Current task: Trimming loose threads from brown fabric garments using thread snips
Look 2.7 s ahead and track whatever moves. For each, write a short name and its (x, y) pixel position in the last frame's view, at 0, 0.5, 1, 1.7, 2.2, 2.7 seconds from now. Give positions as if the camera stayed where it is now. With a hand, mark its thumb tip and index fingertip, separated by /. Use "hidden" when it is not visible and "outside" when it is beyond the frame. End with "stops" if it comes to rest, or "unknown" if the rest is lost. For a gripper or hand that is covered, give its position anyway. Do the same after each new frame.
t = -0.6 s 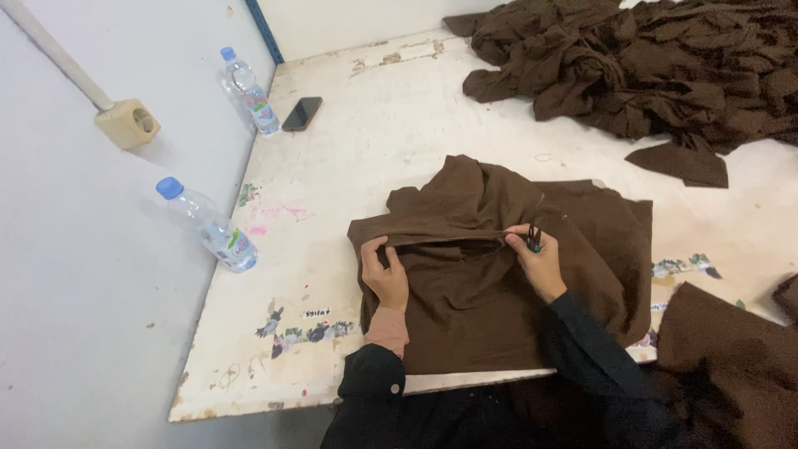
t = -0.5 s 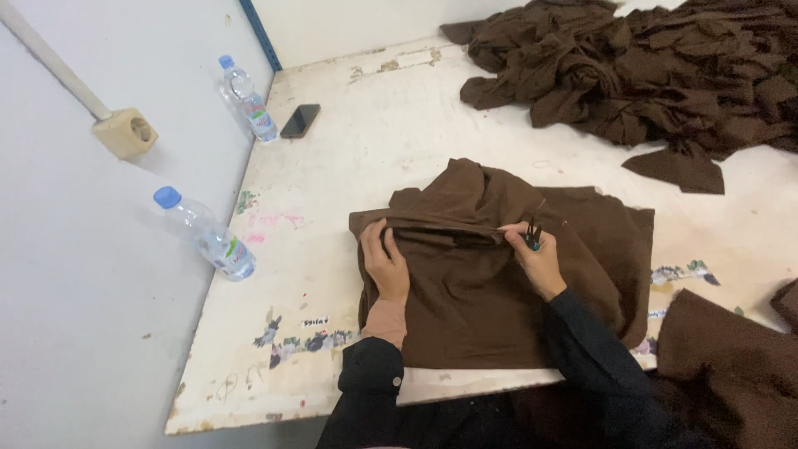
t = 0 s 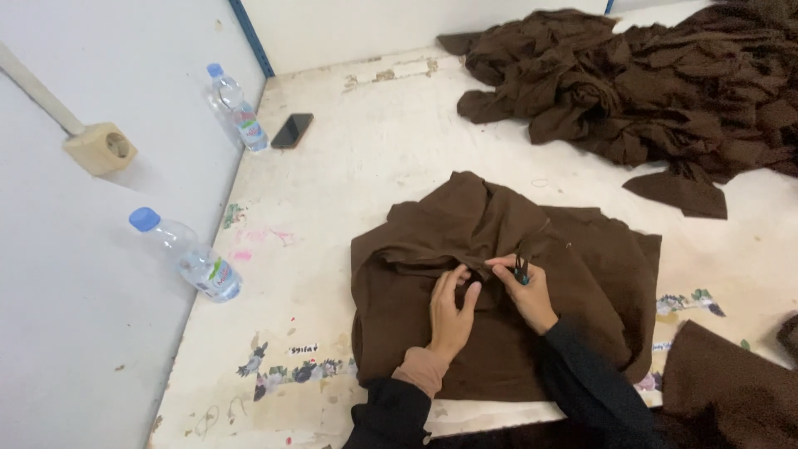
left hand: (476, 280)/(468, 270) (477, 278)/(477, 279) (483, 278)/(477, 278) (487, 279)/(476, 273) (476, 273)/(475, 281) (453, 268)/(462, 280)

